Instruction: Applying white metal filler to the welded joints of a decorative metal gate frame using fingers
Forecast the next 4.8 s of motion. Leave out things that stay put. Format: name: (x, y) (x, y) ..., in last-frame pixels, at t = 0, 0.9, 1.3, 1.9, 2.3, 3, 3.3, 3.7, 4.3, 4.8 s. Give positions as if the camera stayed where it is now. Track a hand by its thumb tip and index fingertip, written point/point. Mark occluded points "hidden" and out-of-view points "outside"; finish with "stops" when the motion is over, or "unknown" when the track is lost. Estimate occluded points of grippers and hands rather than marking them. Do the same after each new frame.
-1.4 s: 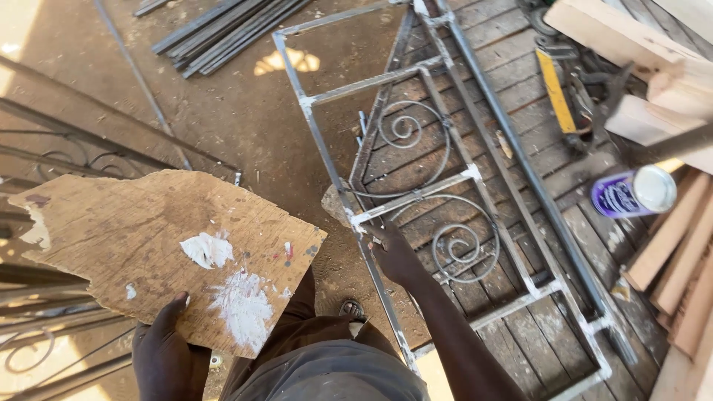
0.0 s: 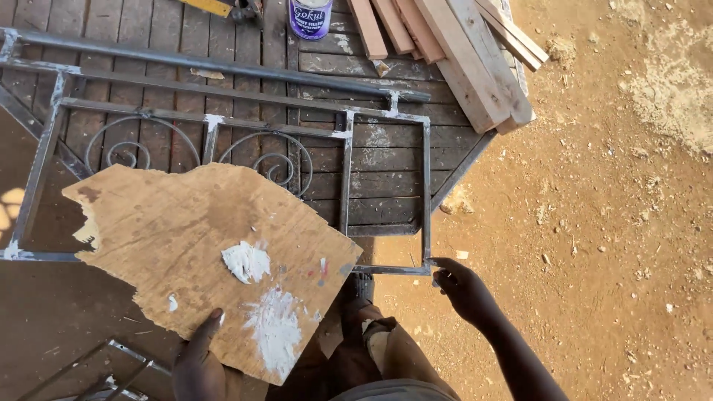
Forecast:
broken plywood board with white filler: (217, 254) (335, 374) outside outside outside outside outside outside outside outside
left hand: (218, 319)/(215, 311) outside outside outside outside outside outside outside outside outside
right hand: (437, 277)/(429, 264) (450, 281)/(428, 262) (446, 277)/(424, 260) (441, 284)/(440, 273) (446, 262)/(423, 250) (454, 285)/(428, 273) (452, 285)/(431, 262) (457, 293)/(433, 283) (448, 293)/(426, 274) (461, 291)/(441, 267)

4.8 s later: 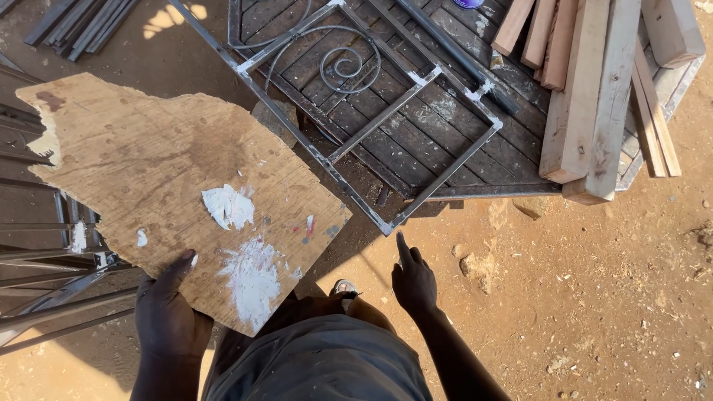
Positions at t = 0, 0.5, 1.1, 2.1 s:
broken plywood board with white filler: (192, 198) (225, 185) (238, 186) (303, 187)
left hand: (193, 255)/(177, 239) (216, 249)/(207, 232) (227, 247)/(218, 235) (281, 243)/(275, 235)
right hand: (400, 267)/(401, 233) (389, 267)/(381, 240) (405, 227)/(406, 231) (358, 216)/(331, 195)

